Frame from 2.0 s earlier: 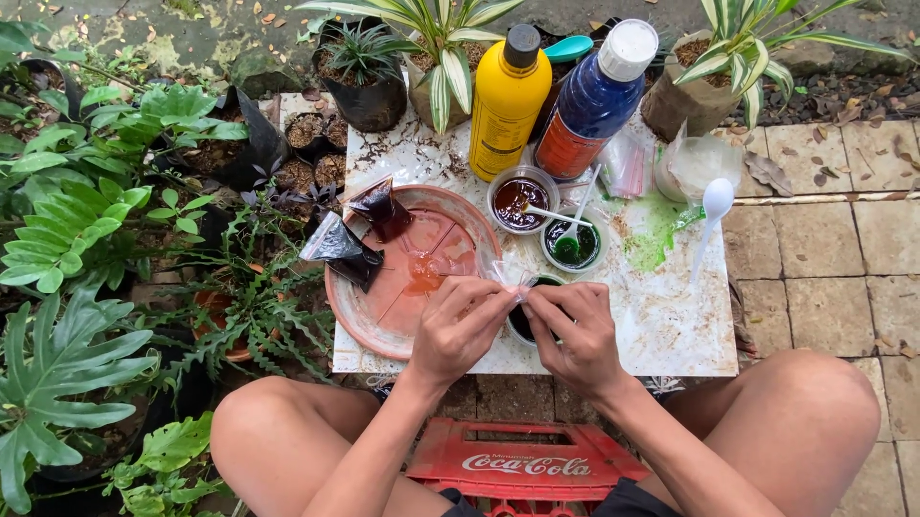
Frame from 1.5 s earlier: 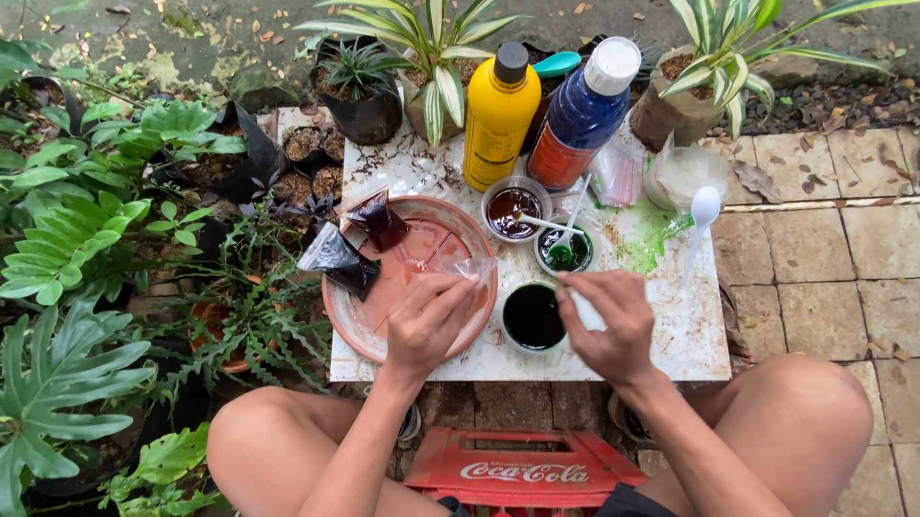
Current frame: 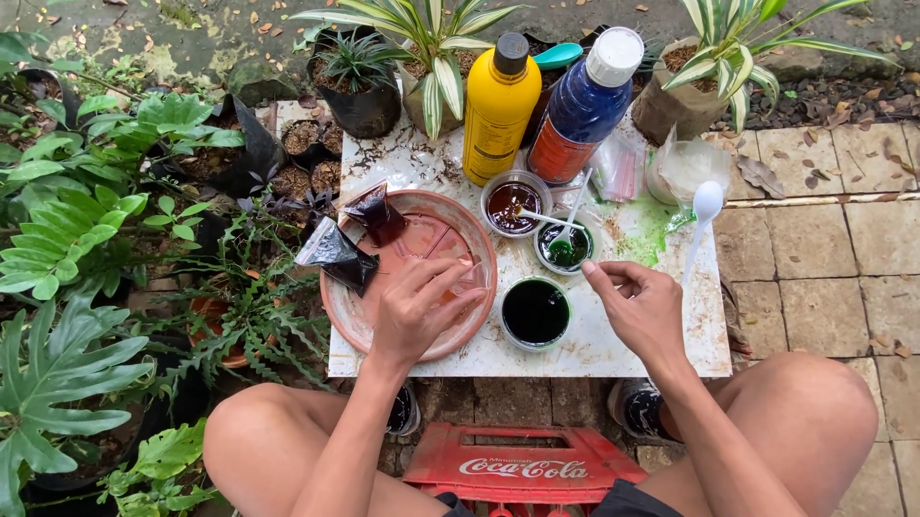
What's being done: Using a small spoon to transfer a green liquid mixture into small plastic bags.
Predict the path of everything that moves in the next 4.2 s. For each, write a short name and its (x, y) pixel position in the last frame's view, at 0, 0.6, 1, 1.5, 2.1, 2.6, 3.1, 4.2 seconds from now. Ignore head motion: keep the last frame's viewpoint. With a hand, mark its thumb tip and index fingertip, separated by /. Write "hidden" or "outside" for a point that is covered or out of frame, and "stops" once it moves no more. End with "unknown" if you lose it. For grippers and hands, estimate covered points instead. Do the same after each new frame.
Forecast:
small translucent plastic spoon: (571, 283) (550, 297) (558, 289) (576, 282) (562, 289) (557, 292) (570, 282) (570, 278)
left hand: (479, 288)/(471, 268) (472, 289)/(462, 265) (474, 293)/(466, 271) (476, 291)/(465, 265) (483, 293)/(469, 268) (479, 295)/(474, 278) (479, 292)/(472, 272) (493, 303)/(480, 254)
right hand: (587, 269)/(595, 273) (557, 287)/(556, 278) (573, 275)/(568, 273) (607, 260)/(598, 264) (582, 269)/(577, 271) (572, 273)/(569, 276) (595, 259)/(588, 264) (607, 251)/(602, 259)

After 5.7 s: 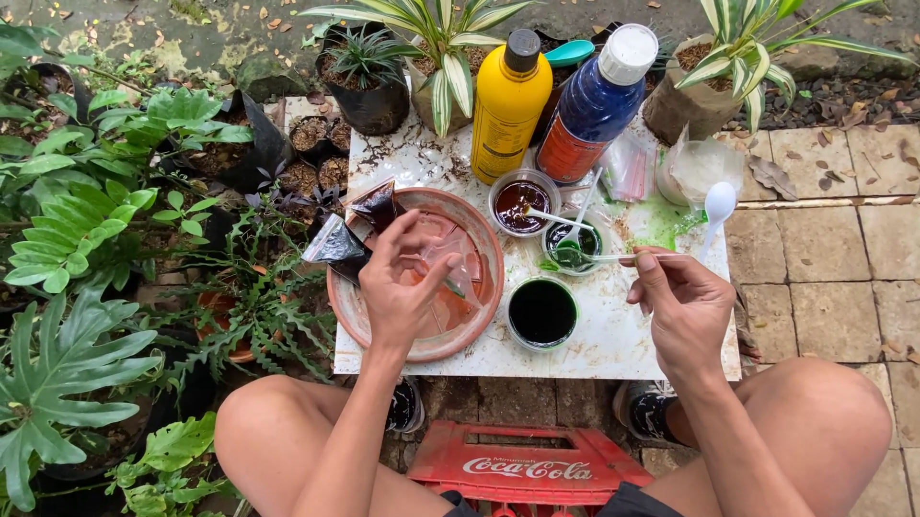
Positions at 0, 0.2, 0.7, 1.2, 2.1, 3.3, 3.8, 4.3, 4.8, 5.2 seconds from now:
small clear plastic zip bag: (451, 271) (449, 269) (448, 262) (450, 268) (450, 265) (458, 268) (461, 273) (471, 287) (485, 287) (478, 290)
small translucent plastic spoon: (592, 258) (581, 267) (577, 278) (576, 279) (576, 283) (568, 295) (581, 284) (583, 279) (540, 279) (530, 285)
left hand: (458, 257)/(417, 211) (461, 257)/(412, 213) (451, 253)/(400, 211) (463, 263)/(412, 218) (463, 266)/(410, 216) (476, 275)/(452, 245) (479, 283)/(458, 250) (497, 299)/(475, 254) stops
right hand: (644, 252)/(636, 249) (625, 257)/(620, 254) (610, 262)/(607, 260) (610, 263)/(606, 262) (604, 264)/(600, 265) (584, 275)/(576, 275) (616, 260)/(605, 263) (629, 253)/(619, 258) (580, 263)/(572, 264) (566, 286)/(560, 277)

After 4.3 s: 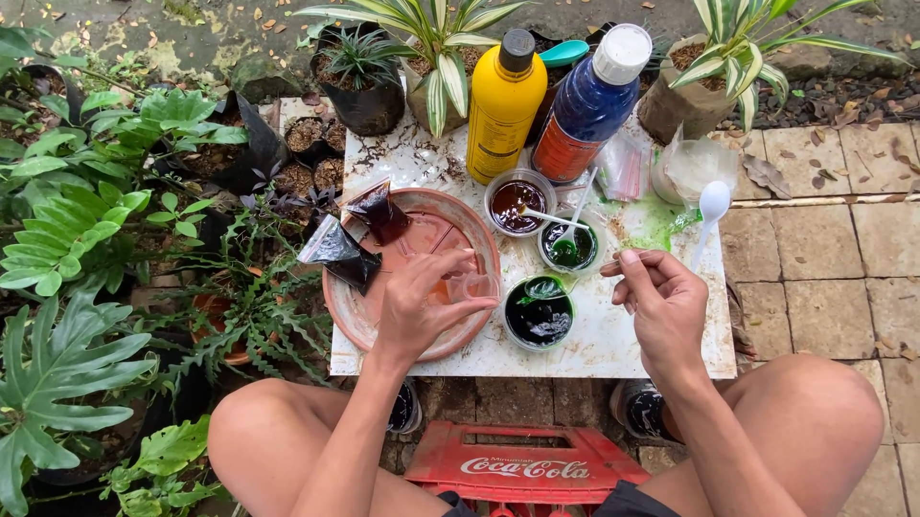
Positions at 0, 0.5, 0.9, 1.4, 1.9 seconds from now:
small clear plastic zip bag: (469, 287) (482, 288) (476, 291) (446, 268) (448, 259)
small translucent plastic spoon: (581, 279) (537, 280) (528, 285) (586, 277) (565, 291)
left hand: (494, 300)/(472, 254) (504, 305)/(483, 250) (499, 305)/(477, 252) (451, 249)/(413, 217) (454, 260)/(414, 218)
right hand: (626, 252)/(616, 258) (577, 263)/(570, 264) (563, 286)/(558, 277) (632, 260)/(626, 258) (584, 275)/(578, 279)

